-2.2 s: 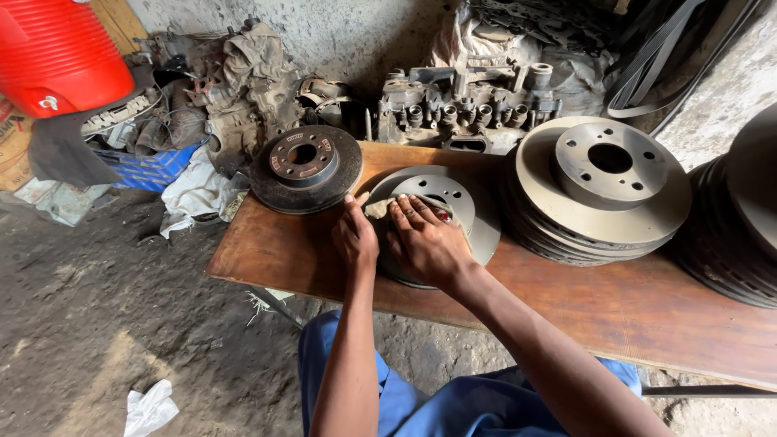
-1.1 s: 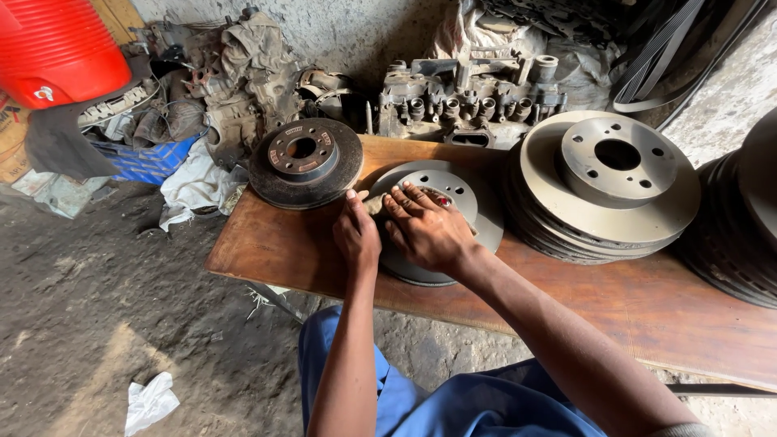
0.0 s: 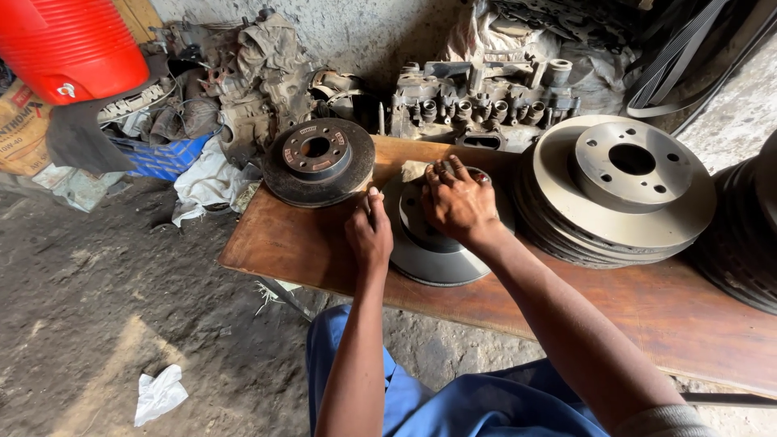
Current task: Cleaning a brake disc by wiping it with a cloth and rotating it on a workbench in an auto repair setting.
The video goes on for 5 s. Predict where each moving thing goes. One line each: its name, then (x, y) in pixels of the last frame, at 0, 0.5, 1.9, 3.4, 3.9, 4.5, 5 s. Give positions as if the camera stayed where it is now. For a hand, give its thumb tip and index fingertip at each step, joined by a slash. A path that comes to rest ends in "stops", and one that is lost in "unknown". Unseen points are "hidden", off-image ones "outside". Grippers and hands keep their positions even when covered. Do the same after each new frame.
dirty beige wiping cloth: (437, 177) (446, 177) (461, 206) (458, 235) (452, 231) (432, 223) (437, 228)
left hand: (370, 192)/(383, 199) (369, 190)/(381, 193) (375, 194)/(374, 191) (387, 203)/(388, 194) (387, 202)/(387, 194) (389, 208)/(387, 194) (454, 235)/(456, 219)
right hand: (425, 192)/(429, 172) (436, 194)/(439, 169) (451, 224)/(457, 198) (444, 262)/(447, 224) (420, 257)/(420, 223) (412, 248)/(404, 210) (421, 268)/(417, 244)

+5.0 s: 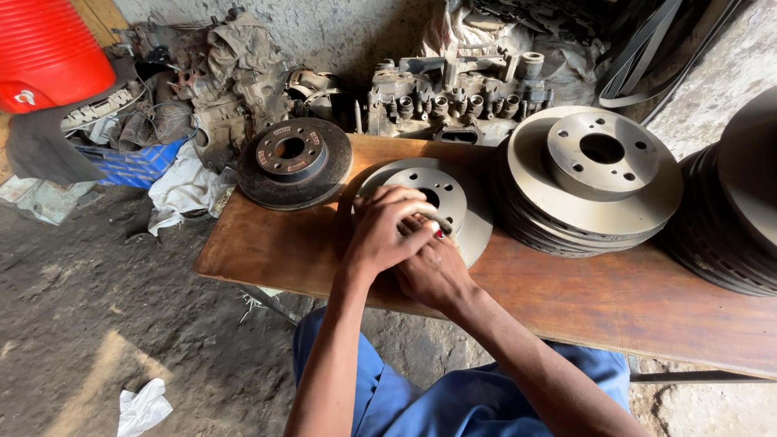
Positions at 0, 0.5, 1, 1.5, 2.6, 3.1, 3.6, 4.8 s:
dirty beige wiping cloth: (415, 225) (407, 239) (417, 222) hidden (409, 250) (406, 231) (424, 250) (465, 242)
left hand: (432, 230)/(433, 214) (440, 229)/(435, 238) (448, 229)/(448, 226) (450, 215)/(430, 240) (362, 185)/(379, 185) (361, 183)/(376, 186) (364, 190)/(376, 194) (362, 192)/(378, 188)
right hand: (402, 265)/(396, 241) (390, 264)/(399, 259) (393, 263)/(403, 258) (394, 262)/(409, 263) (389, 231)/(387, 210) (391, 208)/(390, 204) (398, 215)/(392, 212) (456, 212)/(453, 203)

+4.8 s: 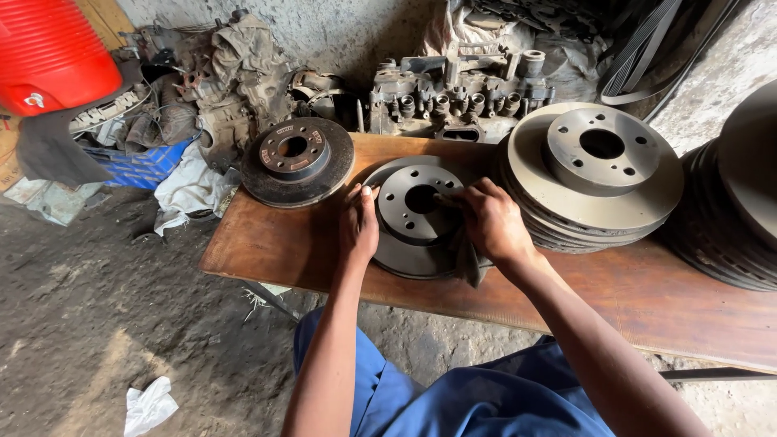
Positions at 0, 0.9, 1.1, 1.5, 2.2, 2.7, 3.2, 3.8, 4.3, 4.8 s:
dirty beige wiping cloth: (467, 239) (470, 242) (461, 247) (452, 239) (471, 250) (427, 248) (422, 257) (450, 278) (466, 273) (474, 256)
left hand: (365, 190)/(380, 187) (366, 190)/(379, 186) (367, 190)/(380, 187) (367, 191)/(379, 188) (367, 190)/(380, 188) (359, 187)/(380, 185) (353, 186)/(361, 173) (359, 190)/(371, 178) stops
right hand: (458, 210)/(456, 201) (458, 213)/(454, 205) (448, 223)/(446, 217) (425, 237)/(421, 235) (460, 232)/(452, 230) (394, 232)/(397, 235) (378, 207)/(376, 204) (414, 256)/(413, 246) (448, 243)/(448, 238) (472, 219)/(474, 216)

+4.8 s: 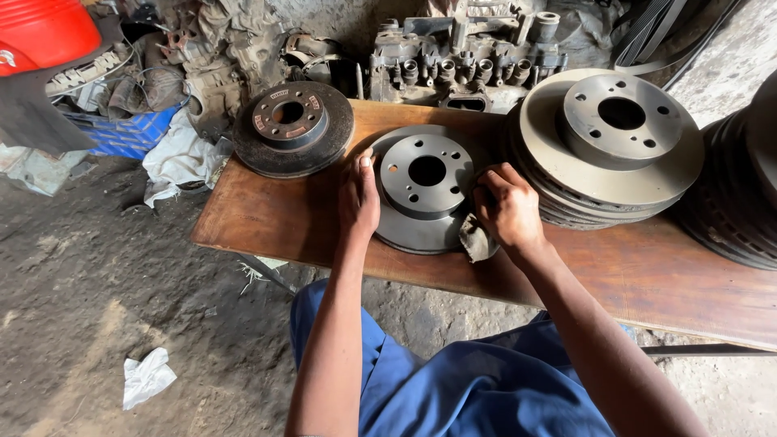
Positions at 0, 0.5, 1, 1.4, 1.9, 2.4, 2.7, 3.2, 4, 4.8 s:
grey vented brake disc: (427, 187) (427, 184) (423, 187) (426, 185) (429, 176) (429, 152) (430, 137) (418, 134) (425, 132) (425, 128)
dirty beige wiping cloth: (478, 231) (480, 243) (478, 246) (489, 251) (494, 254) (474, 205) (448, 209) (432, 218) (423, 221) (451, 144)
left hand: (362, 158)/(373, 149) (377, 162)/(376, 152) (459, 228)/(443, 180) (473, 205)/(433, 193) (470, 179)/(429, 178) (436, 105)/(427, 153) (423, 85)/(427, 128) (388, 103)/(388, 129) (453, 69)/(444, 63) (459, 67)/(447, 55)
right hand: (478, 191)/(480, 188) (501, 216)/(505, 207) (484, 211)/(499, 215) (487, 206)/(489, 214) (490, 204)/(487, 194) (475, 144)/(506, 90) (442, 162)/(454, 134) (453, 174)/(459, 162) (440, 181)/(439, 163) (442, 153)/(428, 130)

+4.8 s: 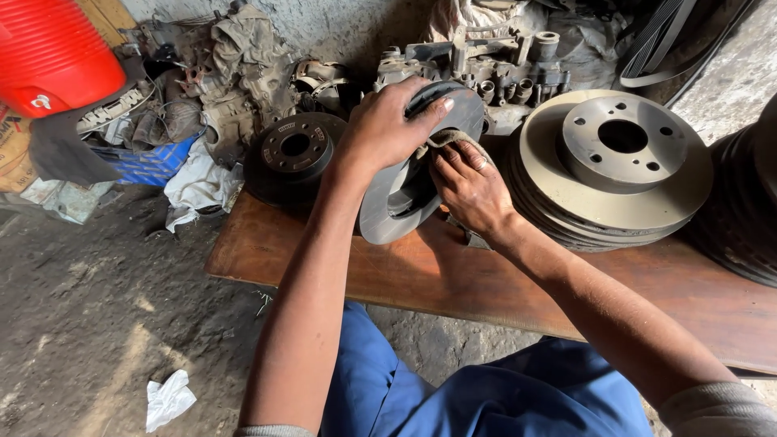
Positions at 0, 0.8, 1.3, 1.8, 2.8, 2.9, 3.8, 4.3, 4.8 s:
dirty beige wiping cloth: (452, 170) (450, 225) (389, 254) (434, 184) (454, 175) (458, 153) (439, 216) (388, 226) (418, 220)
left hand: (449, 105)/(439, 90) (451, 99)/(433, 81) (440, 104)/(424, 80) (442, 107)/(441, 95) (442, 130)/(417, 88) (434, 133)/(395, 90) (421, 123)/(394, 118) stops
right hand: (443, 179)/(428, 158) (402, 212)/(397, 209) (389, 201)/(381, 186) (437, 192)/(415, 179) (444, 194)/(430, 161) (452, 175)/(437, 156) (396, 181)/(378, 177) (384, 180)/(377, 155) (419, 192)/(409, 186)

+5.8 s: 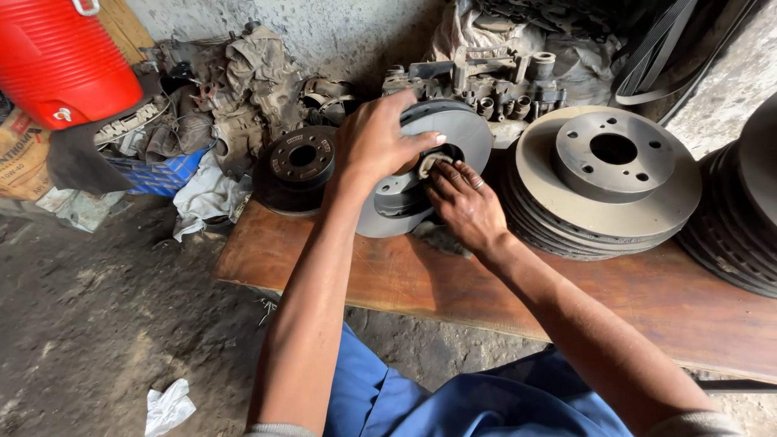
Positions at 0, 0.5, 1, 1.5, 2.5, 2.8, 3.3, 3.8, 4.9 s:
dirty beige wiping cloth: (437, 194) (463, 191) (412, 219) (434, 187) (435, 187) (425, 194) (406, 223) (447, 187) (423, 188)
left hand: (438, 136)/(420, 118) (438, 137)/(417, 128) (432, 132)/(409, 130) (434, 134)/(409, 129) (437, 135)/(412, 117) (441, 135)/(405, 128) stops
right hand: (433, 192)/(427, 186) (431, 204)/(422, 192) (401, 190)/(390, 170) (429, 211)/(423, 192) (429, 206)/(419, 186) (414, 216)/(398, 193) (399, 186)/(387, 171) (437, 203)/(433, 191) (407, 197)/(413, 191)

